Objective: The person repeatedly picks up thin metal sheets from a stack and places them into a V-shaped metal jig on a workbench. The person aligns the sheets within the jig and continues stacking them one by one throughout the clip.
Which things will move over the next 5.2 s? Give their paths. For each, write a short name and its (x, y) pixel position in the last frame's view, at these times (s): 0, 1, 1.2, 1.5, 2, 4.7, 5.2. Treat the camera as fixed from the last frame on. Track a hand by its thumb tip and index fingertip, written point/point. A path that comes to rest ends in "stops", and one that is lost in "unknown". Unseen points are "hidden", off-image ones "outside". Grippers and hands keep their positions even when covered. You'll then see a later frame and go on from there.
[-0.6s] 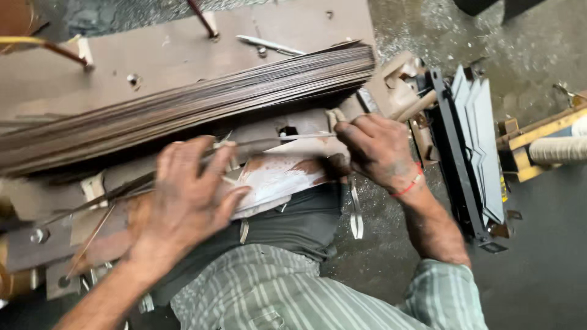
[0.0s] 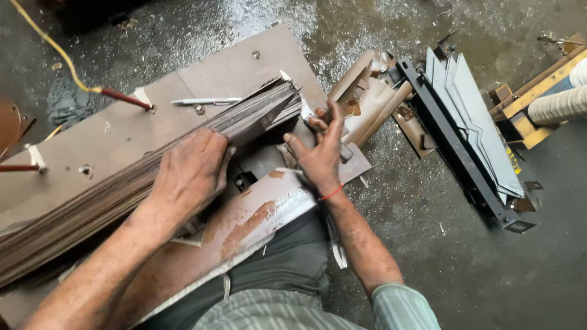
thin metal lamination sheet: (229, 145) (259, 147) (259, 151) (261, 150) (257, 154) hidden hidden
left hand: (226, 155)/(219, 152) (227, 149)/(240, 134) (226, 154)/(238, 137) (225, 149)/(241, 135) (222, 152)/(237, 137) (116, 246)/(105, 249) unknown
right hand: (288, 138)/(330, 102) (283, 147)/(297, 128) stops

